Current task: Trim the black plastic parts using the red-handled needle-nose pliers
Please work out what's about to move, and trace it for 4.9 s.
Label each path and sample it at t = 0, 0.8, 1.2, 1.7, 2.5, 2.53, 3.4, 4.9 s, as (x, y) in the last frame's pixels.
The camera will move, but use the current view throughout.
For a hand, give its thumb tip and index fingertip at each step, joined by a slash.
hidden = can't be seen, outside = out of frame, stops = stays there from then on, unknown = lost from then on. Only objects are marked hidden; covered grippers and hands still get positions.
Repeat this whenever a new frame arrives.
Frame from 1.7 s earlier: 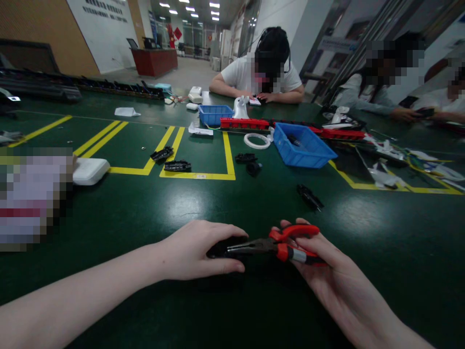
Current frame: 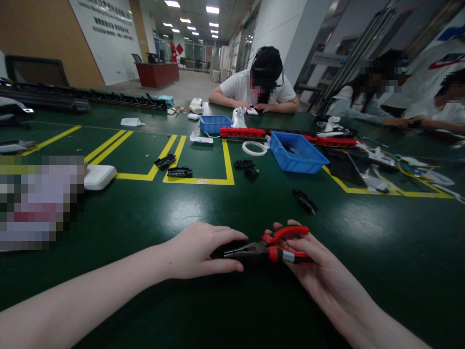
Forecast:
red-handled needle-nose pliers: (271, 248) (277, 244) (279, 243) (278, 244) (277, 242) (277, 242) (280, 240) (273, 240)
left hand: (243, 268)/(250, 243) (243, 270)/(250, 244) (242, 263)/(250, 242) (241, 262)/(250, 238) stops
right hand: (283, 238)/(291, 220) (291, 236)/(296, 215) (290, 234)/(298, 217) (290, 231)/(297, 217) (290, 231)/(294, 216) (289, 231)/(294, 216) (293, 228)/(299, 213) (288, 229)/(292, 215)

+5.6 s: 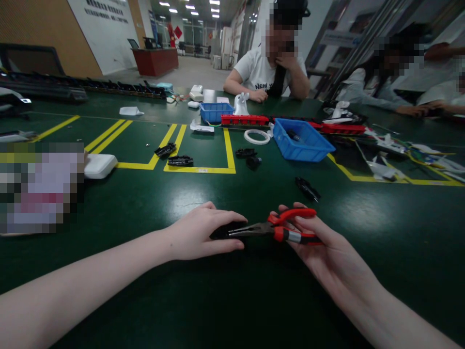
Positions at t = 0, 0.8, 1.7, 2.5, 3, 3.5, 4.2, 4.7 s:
red-handled needle-nose pliers: (276, 228) (278, 228) (281, 227) (283, 211) (267, 204) (254, 206) (249, 199) (257, 186)
black plastic part: (227, 231) (227, 231) (228, 231) (226, 224) (226, 223) (225, 219) (223, 216) (222, 217)
left hand: (243, 245)/(249, 226) (242, 244)/(250, 225) (241, 243)/(252, 220) (235, 233)/(240, 218) (233, 232)/(229, 226) (235, 232)/(229, 223) (233, 226)/(226, 219) (231, 223)/(230, 217)
right hand: (293, 217)/(294, 202) (294, 218)/(297, 202) (297, 214)/(302, 200) (300, 201)/(305, 194) (276, 218)/(289, 184) (264, 223)/(266, 191) (256, 208)/(248, 185) (266, 189)/(256, 178)

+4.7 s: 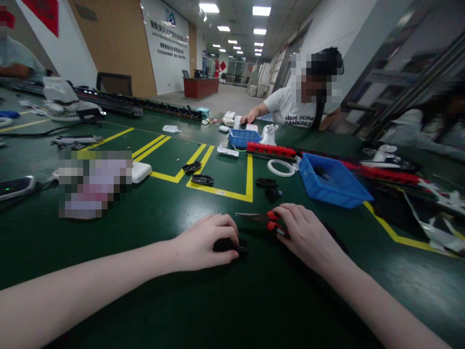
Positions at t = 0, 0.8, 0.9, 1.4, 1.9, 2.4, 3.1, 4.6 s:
red-handled needle-nose pliers: (272, 221) (270, 234) (270, 234) (269, 242) stops
left hand: (238, 256)/(238, 249) (238, 254)/(245, 231) (239, 256)/(246, 234) (243, 276)/(242, 245) (243, 269)/(237, 248) (242, 269)/(237, 247) (242, 269)/(238, 247) (245, 271)/(240, 243)
right hand: (281, 228)/(272, 213) (261, 245)/(267, 225) (262, 245)/(267, 225) (272, 240)/(266, 231) (274, 237)/(267, 233) (272, 237)/(266, 236) (272, 236)/(266, 236) (266, 242)/(261, 231)

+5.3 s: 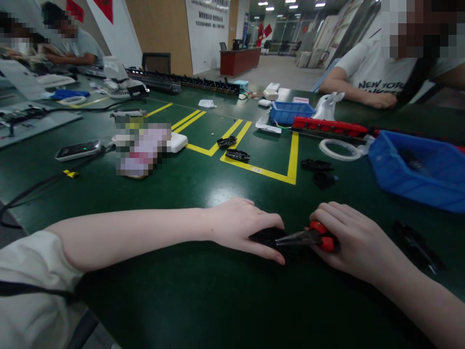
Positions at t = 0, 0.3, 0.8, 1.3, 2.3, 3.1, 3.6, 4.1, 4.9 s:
black plastic part: (268, 238) (266, 241) (265, 244) (264, 238) (263, 225) (262, 230) (263, 231) (264, 228) (266, 228)
left hand: (283, 266)/(277, 233) (280, 272)/(275, 240) (279, 273)/(276, 243) (281, 264)/(277, 234) (279, 244)/(275, 223) (284, 253)/(278, 230) (280, 254)/(278, 229) (282, 250)/(279, 226) (284, 255)/(280, 227)

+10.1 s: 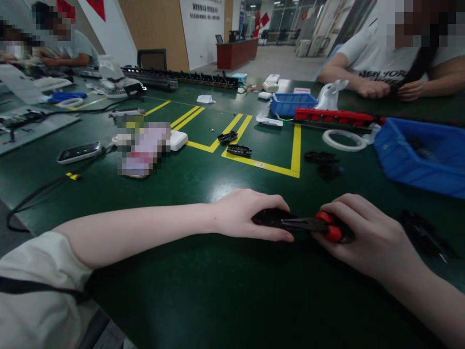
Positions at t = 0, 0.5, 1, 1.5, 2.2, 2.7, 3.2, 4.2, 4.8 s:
red-handled needle-nose pliers: (325, 226) (325, 226) (324, 227) (325, 225) (328, 206) (332, 207) (362, 250) (343, 288) (338, 294)
black plastic part: (273, 219) (273, 220) (272, 229) (271, 229) (276, 233) (274, 220) (271, 234) (272, 256) (272, 254)
left hand: (292, 242)/(287, 219) (290, 245)/(287, 219) (290, 254)/(288, 228) (288, 256)/(287, 228) (292, 257)/(288, 229) (292, 243)/(290, 227) (279, 247)/(291, 233) (279, 273)/(292, 252) (279, 288)/(295, 265)
right hand: (317, 222)/(321, 216) (317, 223)/(320, 216) (315, 224)/(318, 217) (316, 223)/(320, 215) (310, 209)/(325, 201) (325, 219)/(332, 195) (359, 263)/(366, 239) (346, 311)/(342, 261) (335, 309)/(333, 268)

